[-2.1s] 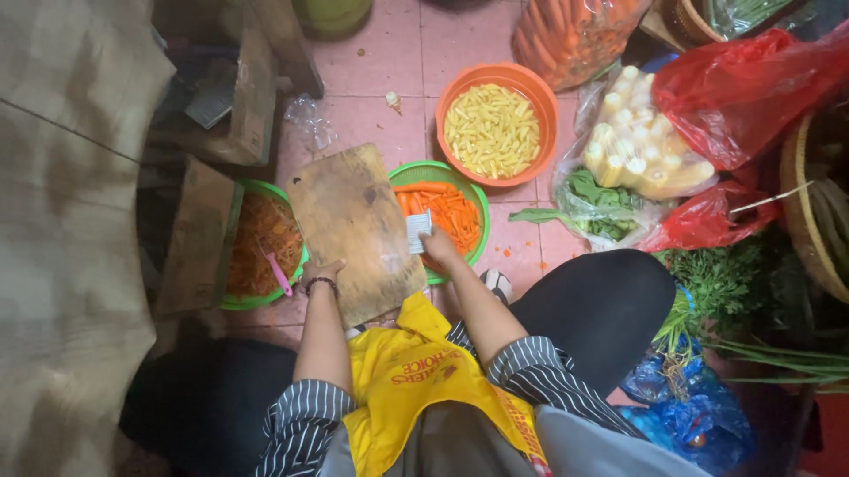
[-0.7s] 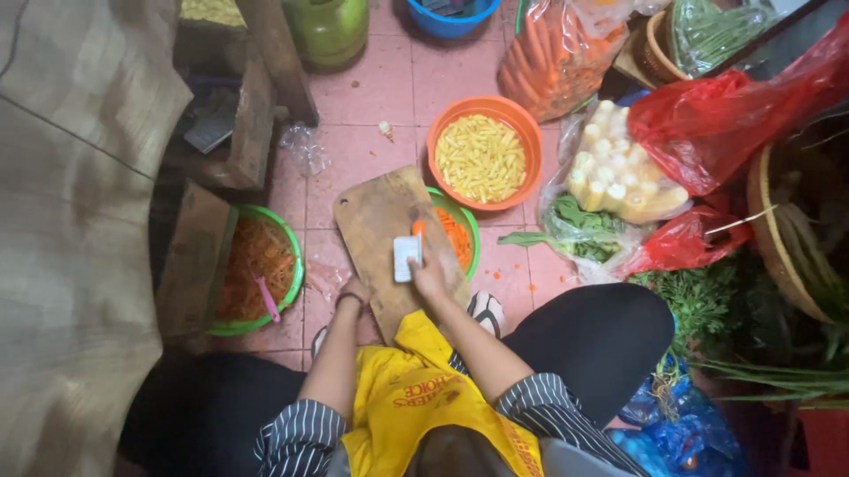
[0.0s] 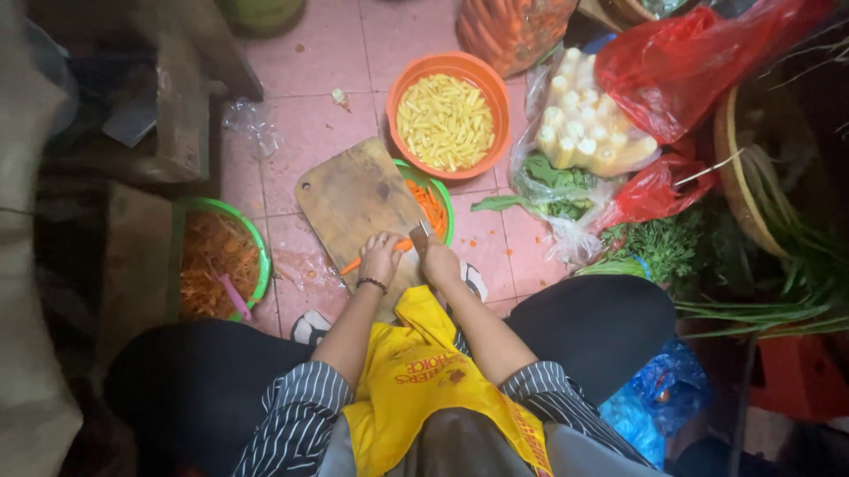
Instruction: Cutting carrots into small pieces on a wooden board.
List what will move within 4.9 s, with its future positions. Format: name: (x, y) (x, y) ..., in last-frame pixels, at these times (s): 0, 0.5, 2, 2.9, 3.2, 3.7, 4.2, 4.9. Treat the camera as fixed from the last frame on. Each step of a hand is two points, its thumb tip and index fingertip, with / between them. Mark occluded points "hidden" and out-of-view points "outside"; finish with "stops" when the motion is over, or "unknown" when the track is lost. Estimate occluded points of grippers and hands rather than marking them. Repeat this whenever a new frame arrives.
small wide-bladed knife: (421, 238) (415, 231) (428, 222) (409, 224) (475, 216) (407, 214) (421, 210) (430, 208)
peeled carrot: (378, 254) (381, 259) (389, 244) (387, 247) (392, 241) (389, 242) (393, 245) (398, 241)
left hand: (401, 253)/(401, 240) (405, 252)/(409, 240) (372, 263)/(359, 249) (374, 269)/(362, 252) (375, 265)/(361, 252) (376, 263)/(368, 249) stops
right hand: (427, 246)/(432, 244) (421, 243)/(424, 239) (433, 232)/(437, 230) (417, 234)/(419, 228) (471, 229)/(475, 223) (417, 226)/(419, 225) (425, 219)/(428, 214) (433, 219)/(441, 217)

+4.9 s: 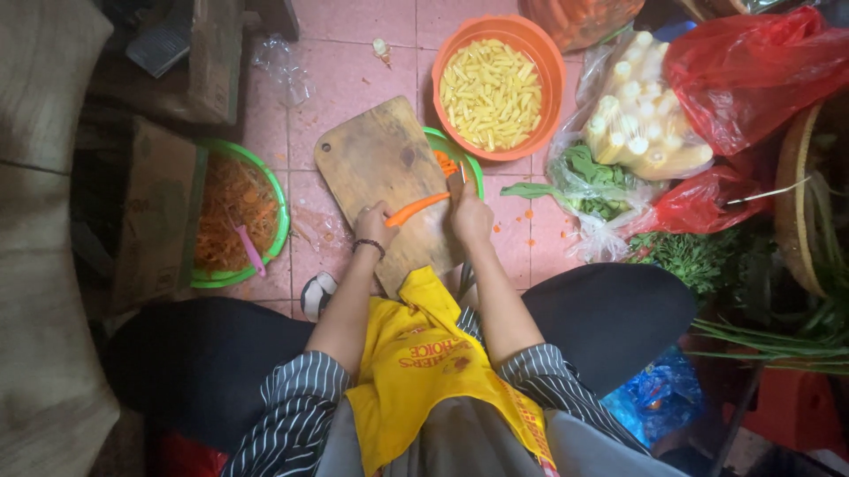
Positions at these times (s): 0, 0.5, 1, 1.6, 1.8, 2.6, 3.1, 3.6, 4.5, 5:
small wide-bladed knife: (458, 180) (430, 192) (420, 197) (425, 194) (408, 204) (455, 183) (451, 203) (440, 208) (433, 212) (424, 208)
peeled carrot: (415, 208) (408, 212) (413, 211) (416, 210) (421, 206) (418, 203) (424, 223) (420, 218) (407, 217) (412, 217)
left hand: (396, 227)/(389, 216) (396, 227)/(391, 217) (396, 231)/(395, 216) (397, 226)/(398, 212) (400, 225)/(400, 212) (406, 231)/(395, 196) (401, 218)/(400, 195) (416, 227)/(414, 220) (401, 225)/(391, 210) (408, 230)/(408, 213)
right hand: (459, 192)/(467, 191) (437, 204)/(445, 199) (426, 213)/(428, 207) (433, 215)/(435, 205) (419, 223)/(420, 216) (449, 195)/(457, 197) (451, 213)/(456, 210) (440, 219)/(448, 222) (435, 220)/(444, 211) (425, 226)/(429, 219)

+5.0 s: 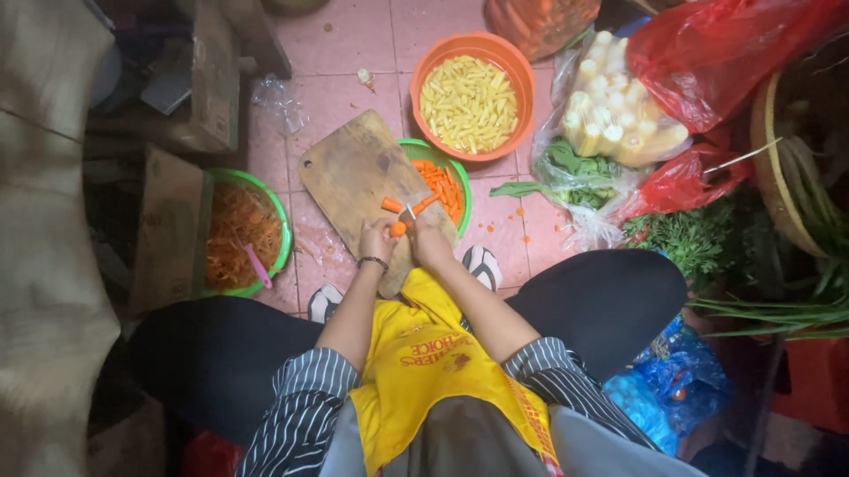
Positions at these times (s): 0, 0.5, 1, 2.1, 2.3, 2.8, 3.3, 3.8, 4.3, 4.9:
small wide-bladed knife: (407, 213) (402, 217) (400, 213) (401, 209) (400, 210) (402, 208) (400, 208) (396, 213) (392, 241) (394, 211)
left hand: (397, 238)/(395, 221) (399, 227)/(396, 222) (402, 226)/(393, 224) (401, 221)/(396, 219) (401, 222)/(395, 221) (397, 222)/(392, 216) (395, 222)/(391, 219) (400, 225)/(395, 223) (381, 210)/(374, 197) (382, 228)/(384, 213)
right hand: (410, 229)/(414, 223) (418, 230)/(419, 227) (417, 226)/(419, 223) (415, 224)/(418, 221) (414, 222)/(416, 220) (413, 219)/(417, 217) (410, 225)/(414, 221) (403, 233)/(407, 230) (407, 250)/(408, 245) (399, 230)/(402, 224)

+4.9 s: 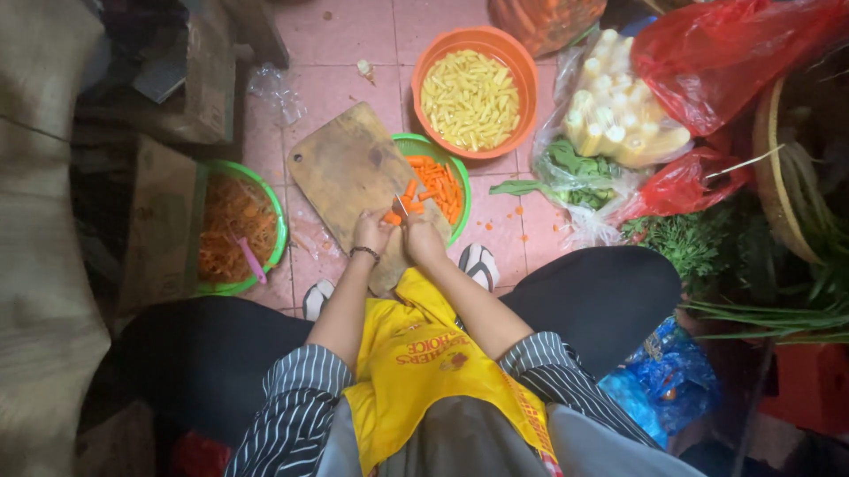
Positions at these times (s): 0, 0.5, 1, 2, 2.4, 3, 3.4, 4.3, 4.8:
small wide-bladed knife: (401, 208) (393, 212) (390, 214) (390, 210) (393, 206) (433, 197) (391, 215) (380, 215) (380, 220)
left hand: (388, 225)/(389, 209) (391, 221)/(384, 215) (394, 222)/(388, 218) (391, 223)/(386, 220) (391, 219)/(387, 217) (399, 194)/(394, 182) (372, 223)/(368, 224) (380, 224)/(377, 226) (381, 225)/(380, 225)
right hand: (405, 226)/(408, 221) (410, 229)/(410, 222) (407, 229)/(406, 215) (404, 225)/(404, 218) (404, 220)/(406, 217) (437, 212)/(445, 208) (403, 228)/(405, 225) (399, 231)/(397, 225) (394, 232)/(393, 226)

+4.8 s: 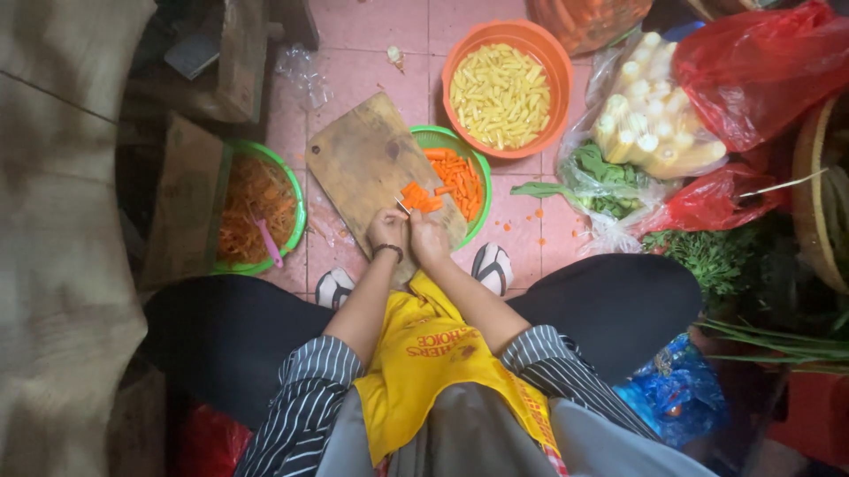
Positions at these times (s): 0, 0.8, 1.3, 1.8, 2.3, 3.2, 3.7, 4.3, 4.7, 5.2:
small wide-bladed knife: (403, 209) (407, 204) (400, 208) (461, 183) (404, 215) (414, 188) (409, 179) (396, 216) (402, 184) (424, 174)
peeled carrot: (418, 199) (417, 197) (415, 198) (437, 194) (415, 202) (410, 192) stops
left hand: (402, 215)/(401, 215) (402, 215)/(401, 215) (403, 217)/(399, 216) (437, 199)/(435, 189) (378, 187)/(377, 176) (384, 223)/(385, 213) (297, 253)/(283, 252) (305, 212)/(302, 215) (309, 213)/(308, 217) (334, 185)/(331, 178)
right hand: (416, 223)/(415, 217) (412, 222)/(417, 218) (412, 221)/(415, 220) (462, 200)/(471, 197) (411, 228)/(413, 215) (419, 201)/(429, 193) (416, 192)/(425, 178) (414, 213)/(408, 212) (417, 192)/(419, 186) (434, 186)/(439, 179)

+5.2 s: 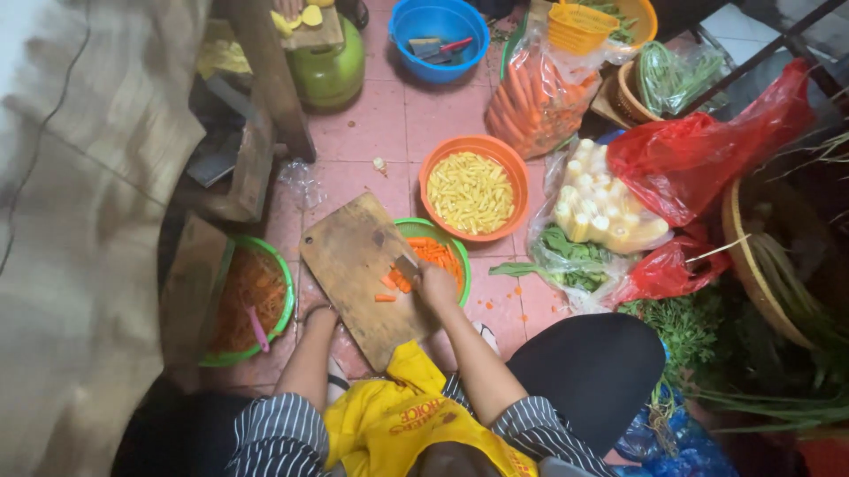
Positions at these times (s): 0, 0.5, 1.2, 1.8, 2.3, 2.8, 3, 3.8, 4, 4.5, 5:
small wide-bladed knife: (407, 268) (428, 284) (404, 278) (395, 280) (393, 291) (398, 286) (396, 284) (396, 286) (396, 290) (397, 301) (390, 303)
peeled carrot: (395, 282) (382, 296) (387, 288) (384, 274) (390, 275) (391, 272) (396, 270) (404, 274) (403, 276) (394, 284) (390, 285)
left hand: (326, 285)/(323, 278) (363, 293)/(355, 279) (376, 299)/(377, 293) (383, 299)/(383, 295) (383, 297)/(386, 292) (389, 297)/(387, 292) (393, 294)/(390, 289) (389, 297)/(391, 295) (394, 297)/(390, 296) (392, 308)/(390, 303) (392, 317)/(349, 297)
right hand: (417, 277)/(421, 271) (424, 285)/(435, 294) (414, 289)/(417, 283) (405, 289)/(407, 285) (395, 296)/(403, 296) (400, 296)/(406, 295) (398, 292)/(404, 294) (403, 298)/(405, 293) (405, 292)/(402, 301) (405, 310)/(409, 305) (400, 315)/(401, 309)

